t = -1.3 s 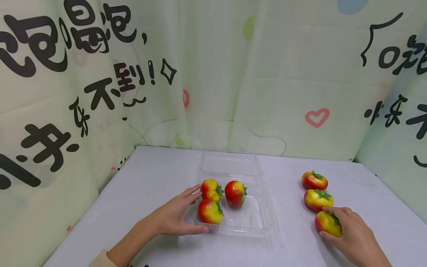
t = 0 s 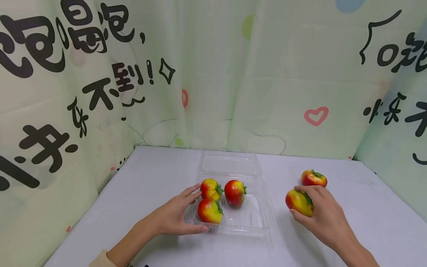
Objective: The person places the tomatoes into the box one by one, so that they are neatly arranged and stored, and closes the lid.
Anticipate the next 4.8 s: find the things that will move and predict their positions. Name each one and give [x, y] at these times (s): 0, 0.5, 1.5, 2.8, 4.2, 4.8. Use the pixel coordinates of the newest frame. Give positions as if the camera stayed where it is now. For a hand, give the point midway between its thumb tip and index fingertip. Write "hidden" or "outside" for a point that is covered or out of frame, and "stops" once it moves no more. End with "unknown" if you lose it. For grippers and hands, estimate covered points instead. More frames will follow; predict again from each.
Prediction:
red and yellow tomato: [300, 202] [289, 197] [263, 195] [236, 210] stops
right hand: [296, 200] [286, 195] [262, 190] [237, 205] [257, 197] [277, 191]

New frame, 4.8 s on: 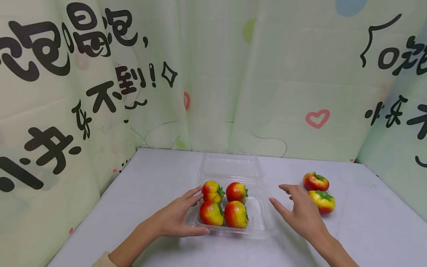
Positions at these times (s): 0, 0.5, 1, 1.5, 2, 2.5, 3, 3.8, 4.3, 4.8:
red and yellow tomato: [322, 202] [322, 202] [322, 202] [320, 200] [323, 200] [323, 200] [317, 198] [302, 191] [293, 189] [282, 188]
right hand: [279, 193] [296, 191] [309, 193] [316, 194] [321, 197] [320, 196] [314, 195] [301, 188] [292, 185] [281, 184]

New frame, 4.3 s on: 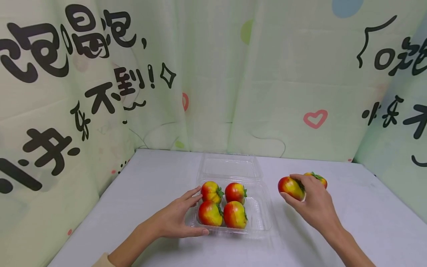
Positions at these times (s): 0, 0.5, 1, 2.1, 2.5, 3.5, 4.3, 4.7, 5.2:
red and yellow tomato: [292, 188] [280, 187] [269, 187] [253, 191] [252, 193] stops
right hand: [290, 185] [279, 184] [270, 182] [255, 186] [254, 190] [265, 189] [282, 187] [290, 184] [297, 180]

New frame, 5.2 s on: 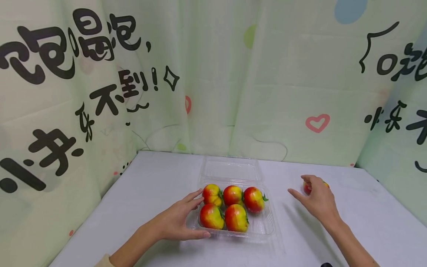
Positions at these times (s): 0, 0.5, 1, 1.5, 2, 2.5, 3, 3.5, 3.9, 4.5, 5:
red and yellow tomato: [316, 186] [316, 186] [314, 185] [314, 185] [315, 186] [316, 185] [316, 185] [311, 186] [307, 188] [296, 192] [288, 196]
right hand: [299, 184] [308, 181] [311, 181] [314, 183] [315, 185] [316, 184] [316, 184] [311, 184] [307, 185] [297, 189] [290, 193]

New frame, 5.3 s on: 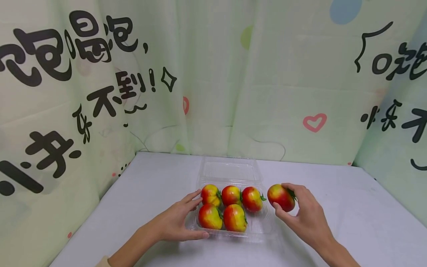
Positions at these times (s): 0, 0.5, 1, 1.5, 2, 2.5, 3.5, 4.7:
red and yellow tomato: [281, 197] [272, 203] [263, 207] [257, 215] [257, 219] [260, 214] stops
right hand: [282, 194] [273, 199] [263, 203] [256, 210] [257, 215] [263, 206] [267, 179] [267, 169]

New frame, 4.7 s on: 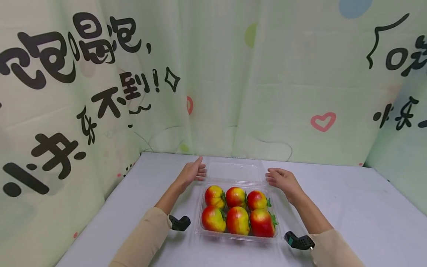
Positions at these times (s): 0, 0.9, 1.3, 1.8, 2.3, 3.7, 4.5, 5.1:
clear plastic hinged box lid: [235, 171] [237, 154] [241, 148] [242, 157] [243, 178] [242, 200] stops
left hand: [210, 162] [210, 153] [210, 149] [207, 159] [209, 173] [208, 201] [212, 220] [213, 221]
right hand: [273, 170] [275, 161] [277, 159] [289, 164] [294, 177] [285, 207] [286, 227] [286, 229]

